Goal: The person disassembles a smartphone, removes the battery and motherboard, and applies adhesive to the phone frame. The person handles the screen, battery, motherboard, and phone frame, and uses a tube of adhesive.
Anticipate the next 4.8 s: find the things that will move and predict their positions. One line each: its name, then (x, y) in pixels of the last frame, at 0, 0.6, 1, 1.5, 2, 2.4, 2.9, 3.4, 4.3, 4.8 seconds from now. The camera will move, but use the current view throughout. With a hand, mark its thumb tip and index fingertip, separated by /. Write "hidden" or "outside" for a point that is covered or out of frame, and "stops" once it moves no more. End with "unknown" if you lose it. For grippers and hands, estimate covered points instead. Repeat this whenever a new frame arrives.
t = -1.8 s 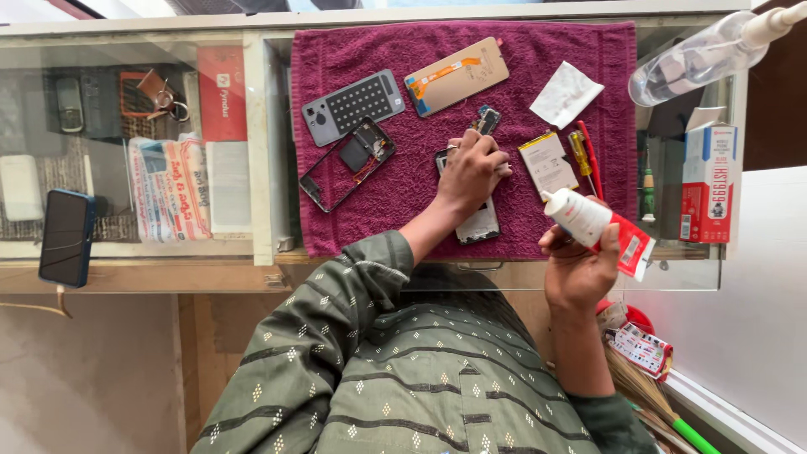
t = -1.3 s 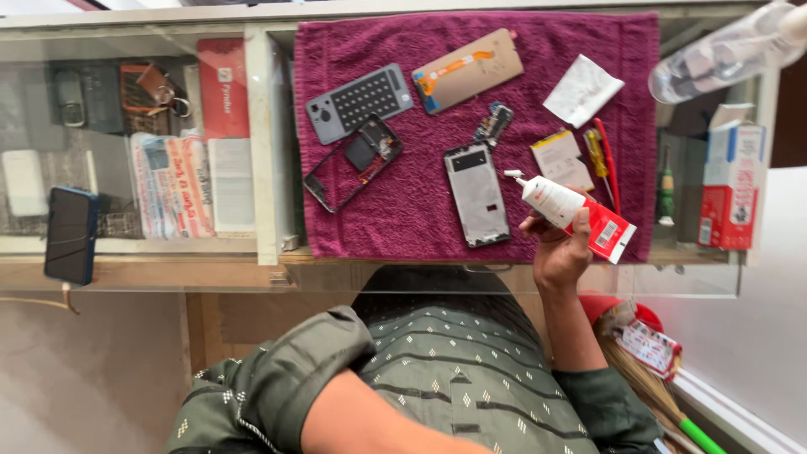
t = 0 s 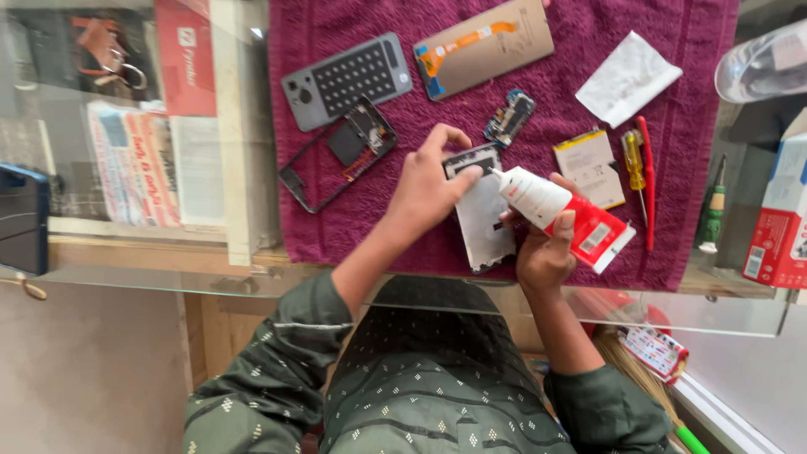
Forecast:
red and white adhesive tube: (565, 217) (562, 191) (546, 204) (546, 207) (545, 201) (538, 206) stops
phone frame with silver plate: (483, 209) (466, 226) (473, 242) stops
left hand: (474, 172)/(462, 143) (447, 182)/(446, 161) (454, 195)/(451, 176) (458, 195)/(453, 177) (447, 195)/(451, 180) stops
right hand: (572, 213)/(557, 178) (581, 183)/(531, 156) (549, 189)/(515, 171) (545, 190)/(514, 177) (546, 186)/(512, 180) (537, 190)/(508, 184) stops

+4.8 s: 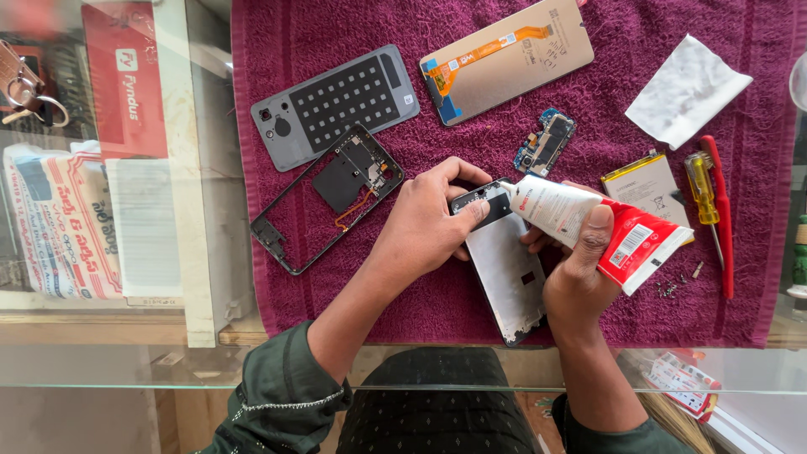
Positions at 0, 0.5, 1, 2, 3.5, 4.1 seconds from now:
right hand: (605, 211)/(565, 191) (607, 212)/(569, 192) (607, 212)/(567, 193) (607, 211)/(570, 189) (595, 200)/(555, 181) (589, 201)/(554, 185)

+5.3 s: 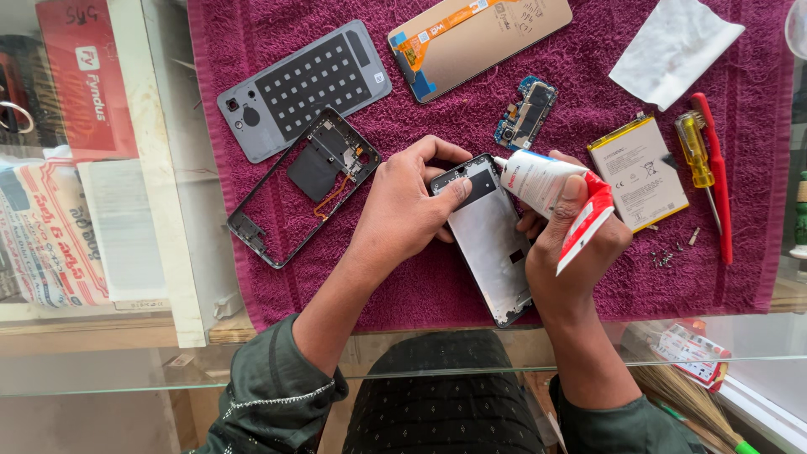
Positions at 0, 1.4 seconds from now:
red and white adhesive tube: (560, 195) (687, 221)
right hand: (570, 175)/(547, 163) (730, 204)/(661, 186)

